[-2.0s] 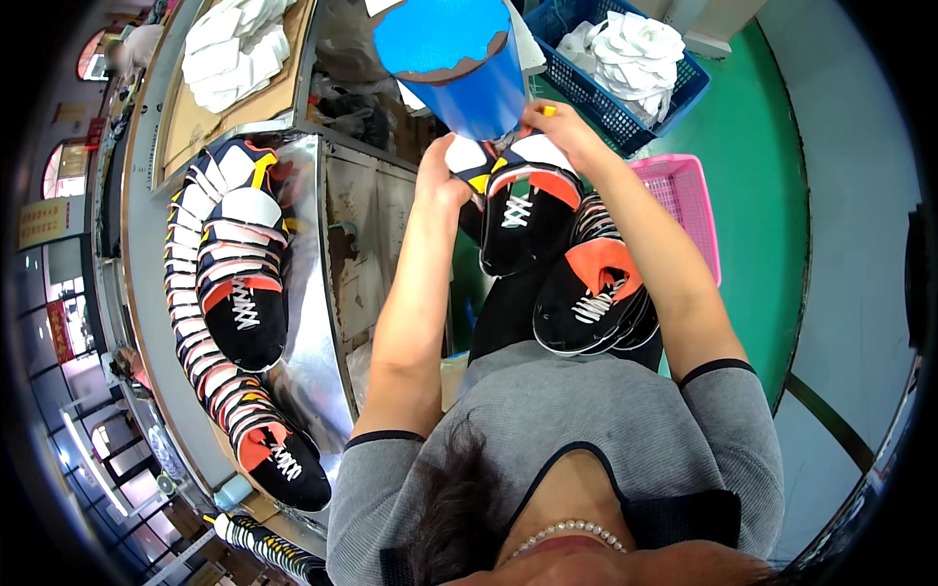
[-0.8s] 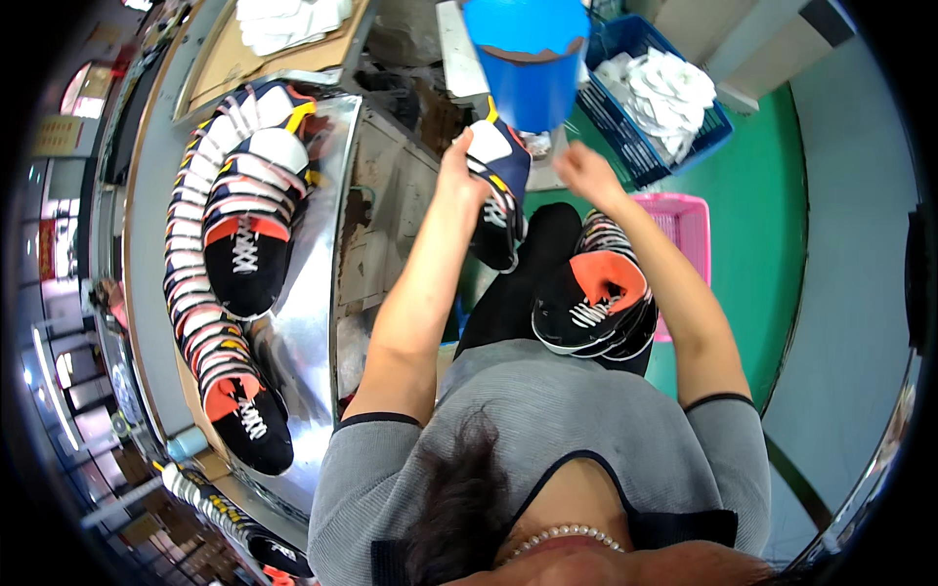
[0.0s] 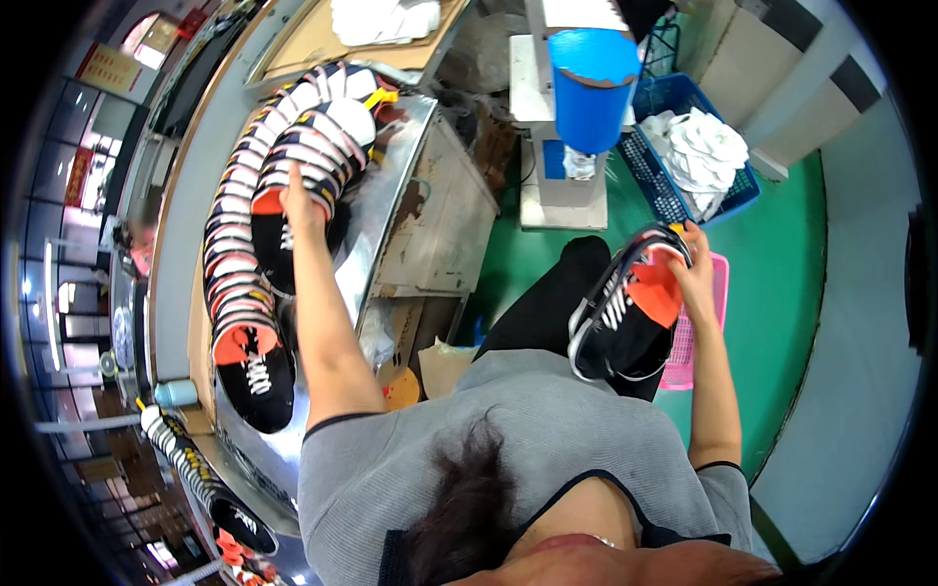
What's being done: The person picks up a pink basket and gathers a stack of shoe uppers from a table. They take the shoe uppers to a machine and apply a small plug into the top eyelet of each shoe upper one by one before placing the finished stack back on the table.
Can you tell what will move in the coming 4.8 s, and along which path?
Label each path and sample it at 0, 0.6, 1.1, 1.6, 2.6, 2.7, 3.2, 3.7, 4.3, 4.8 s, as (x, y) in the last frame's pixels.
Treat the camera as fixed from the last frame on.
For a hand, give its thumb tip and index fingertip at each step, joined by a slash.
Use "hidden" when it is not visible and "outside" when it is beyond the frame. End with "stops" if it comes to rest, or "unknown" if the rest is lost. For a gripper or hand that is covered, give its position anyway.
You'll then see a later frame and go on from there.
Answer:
black and white shoe upper: (627, 308) (529, 217) (521, 160) (547, 146) (533, 173) (525, 179) (502, 169) (531, 173) (290, 297) (294, 256)
black and white shoe upper: (645, 286) (574, 222) (566, 223) (569, 211) (607, 219) (615, 208) (525, 183) (540, 169) (299, 290) (295, 285)
black and white shoe upper: hidden (627, 314) (627, 314) (627, 314) (627, 314) (627, 314) (627, 314) (627, 314) (642, 324) (625, 273)
left hand: (297, 167)/(303, 168) (575, 193)/(589, 204) (560, 166)/(558, 166) (558, 134)/(565, 133) (554, 161)/(552, 157) (555, 172)/(554, 165) (562, 181)/(555, 167) (546, 129)/(556, 133) (312, 259)/(306, 250) (293, 224)/(290, 217)
right hand: (666, 259)/(677, 237) (596, 212)/(624, 184) (575, 170)/(580, 167) (590, 143)/(590, 149) (650, 155)/(641, 169) (678, 166)/(664, 177) (585, 174)/(585, 178) (592, 133)/(589, 142) (650, 290)/(650, 271) (678, 236)/(697, 211)

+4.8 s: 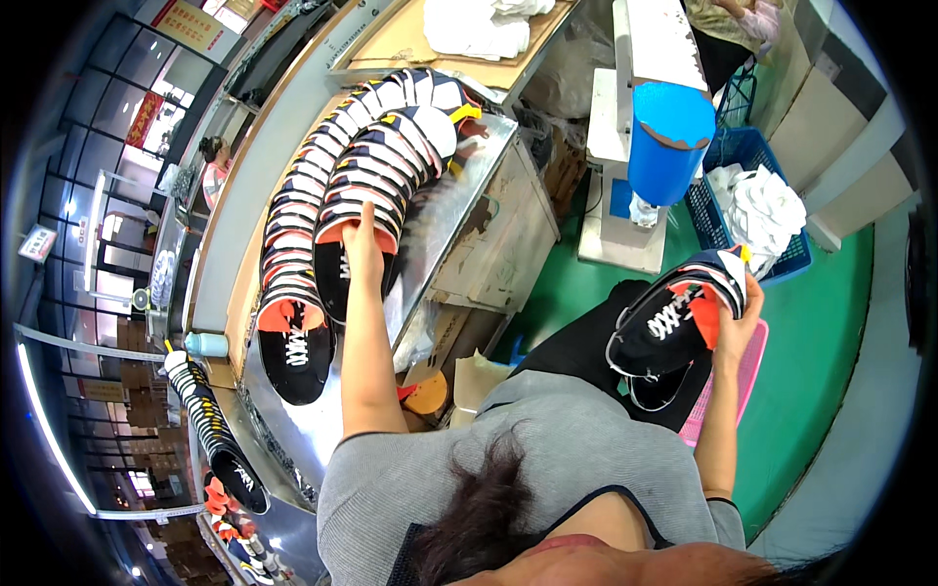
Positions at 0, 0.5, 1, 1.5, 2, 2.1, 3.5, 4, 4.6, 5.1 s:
black and white shoe upper: (353, 261) (355, 236) (355, 236) (355, 236) (355, 236) (355, 236) (355, 236) hidden hidden hidden
black and white shoe upper: (667, 322) (594, 246) (603, 184) (640, 184) (597, 232) (596, 221) (331, 334) (347, 251) hidden hidden
black and white shoe upper: (701, 293) (610, 249) (631, 254) (624, 252) (625, 238) (589, 233) (339, 312) (341, 273) (367, 261) (367, 261)
black and white shoe upper: hidden (656, 345) (656, 345) (656, 345) (656, 345) (656, 345) (656, 360) (692, 293) (630, 217) (613, 187)
black and white shoe upper: hidden hidden hidden hidden hidden hidden hidden (721, 279) (676, 259) (638, 257)
left hand: (367, 205)/(364, 197) (619, 228)/(634, 241) (615, 194)/(610, 200) (634, 175)/(636, 178) (608, 222)/(608, 223) (626, 223)/(624, 214) (347, 268)/(342, 263) (348, 228)/(337, 228) (645, 209)/(650, 222) (638, 199)/(632, 200)
right hand: (723, 298)/(745, 277) (633, 266)/(675, 238) (659, 224)/(659, 223) (659, 187)/(654, 197) (677, 220)/(674, 216) (650, 216)/(645, 214) (679, 332)/(692, 313) (721, 284)/(764, 269) (715, 239)/(709, 234) (658, 212)/(653, 214)

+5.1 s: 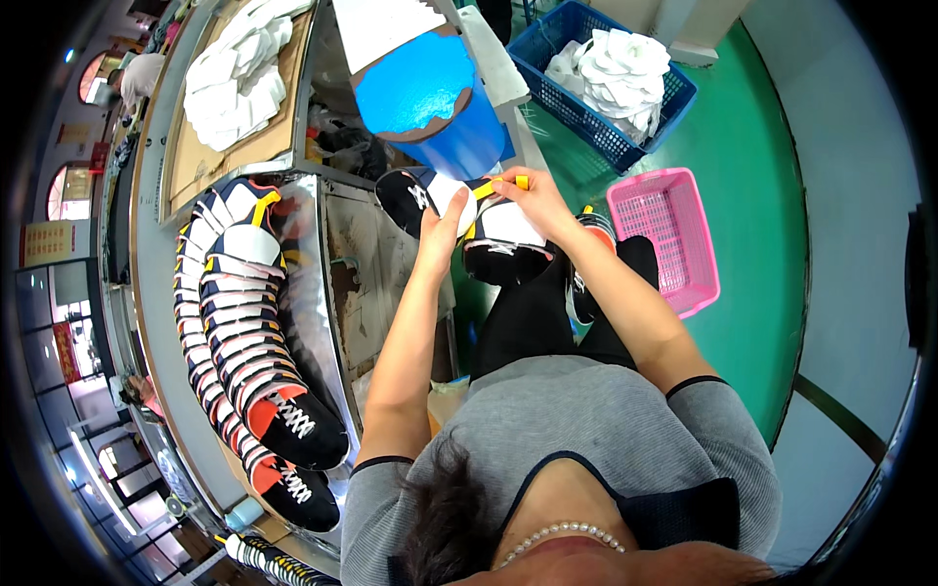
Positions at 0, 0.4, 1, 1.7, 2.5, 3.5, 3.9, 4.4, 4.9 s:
black and white shoe upper: (425, 202) (454, 184) (402, 249) (474, 235) hidden hidden hidden hidden hidden
black and white shoe upper: (507, 242) (515, 233) (440, 233) (441, 230) hidden hidden hidden hidden hidden
black and white shoe upper: (589, 271) (589, 271) (589, 271) (589, 271) (598, 233) (553, 281) (487, 250) (419, 242) (446, 214)
black and white shoe upper: hidden hidden hidden hidden (614, 189) (595, 250) (579, 252) (533, 277) (517, 234)
black and white shoe upper: hidden hidden hidden hidden (622, 171) (626, 231) (598, 233) (532, 247) (515, 195)
left hand: (463, 189)/(464, 187) (442, 160)/(460, 154) (464, 221)/(452, 209) (414, 204)/(438, 196) (300, 324)/(302, 316) (591, 235)/(592, 229) (496, 228)/(508, 222) (461, 217)/(468, 217) (433, 173)/(448, 167)
right hand: (496, 181)/(495, 185) (488, 143)/(493, 152) (487, 198)/(484, 193) (580, 199)/(575, 162) (625, 196)/(628, 170) (643, 203)/(654, 175) (597, 186)/(602, 182) (495, 205)/(497, 201) (483, 155)/(480, 154)

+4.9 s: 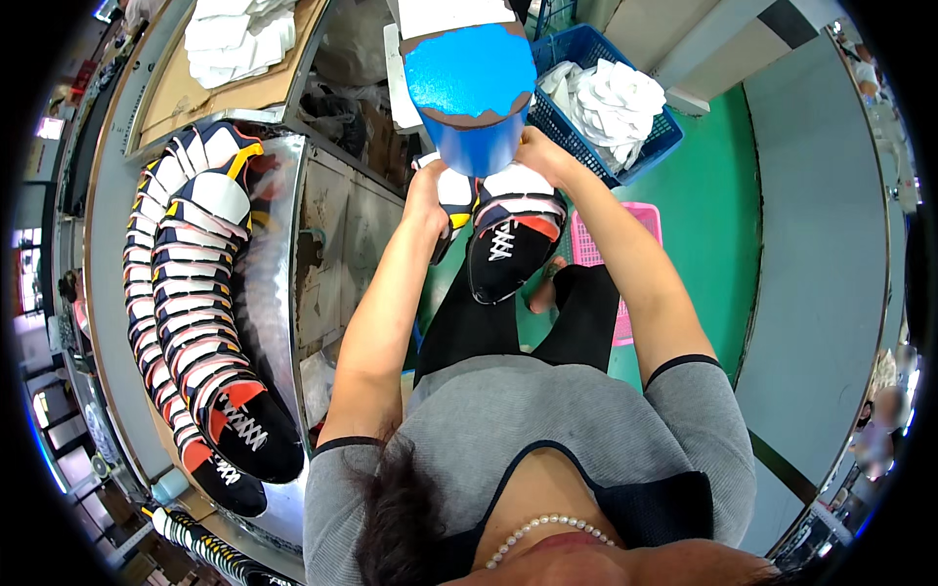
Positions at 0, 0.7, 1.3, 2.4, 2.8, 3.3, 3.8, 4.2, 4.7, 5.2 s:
black and white shoe upper: (447, 202) (401, 278) (379, 205) (436, 258) (379, 302) (354, 276) (357, 239) (387, 255) (341, 274) (296, 321)
black and white shoe upper: (513, 237) (446, 252) (424, 197) (454, 218) (423, 275) (399, 242) (403, 207) (427, 222) (386, 250) (332, 303)
black and white shoe upper: (519, 198) (534, 238) (504, 236) (544, 238) (490, 237) (437, 230) (435, 196) (449, 206) (397, 229) (341, 285)
left hand: (442, 157)/(456, 155) (468, 240)/(467, 230) (450, 186)/(449, 179) (446, 173)/(453, 167) (450, 268)/(442, 253) (453, 237)/(440, 219) (451, 191)/(445, 203) (440, 184)/(451, 181) (388, 218)/(398, 209) (335, 283)/(344, 273)
right hand: (498, 151)/(493, 150) (550, 181)/(546, 185) (490, 179)/(490, 183) (572, 171)/(570, 175) (538, 208)/(531, 205) (479, 203)/(479, 201) (491, 179)/(486, 174) (496, 157)/(495, 163) (441, 232)/(443, 212) (415, 163)/(414, 152)

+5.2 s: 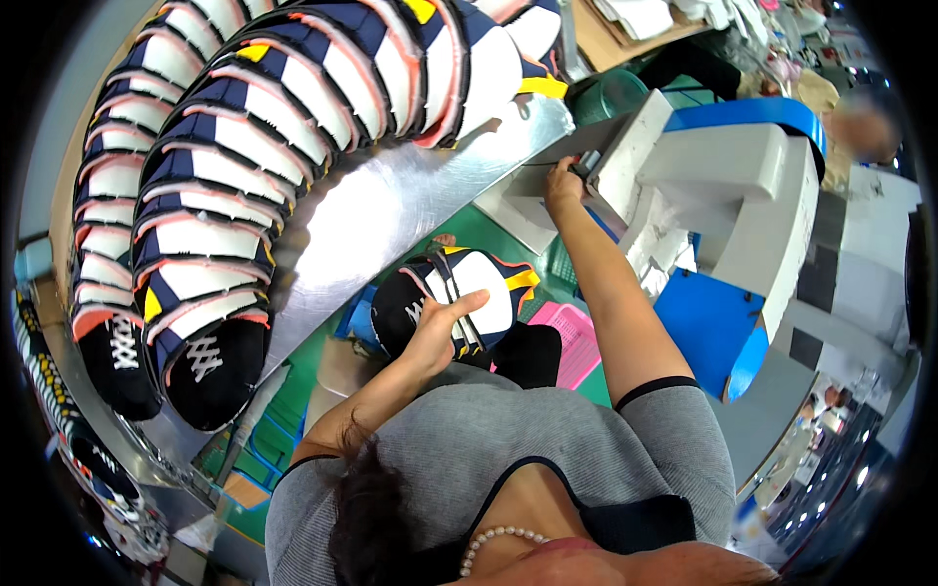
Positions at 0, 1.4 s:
black and white shoe upper: (418, 308) (203, 437)
black and white shoe upper: (451, 300) (209, 457)
black and white shoe upper: (481, 296) (224, 485)
left hand: (486, 296)/(488, 281) (210, 399)/(192, 388)
right hand: (555, 187)/(559, 175) (395, 167)/(520, 44)

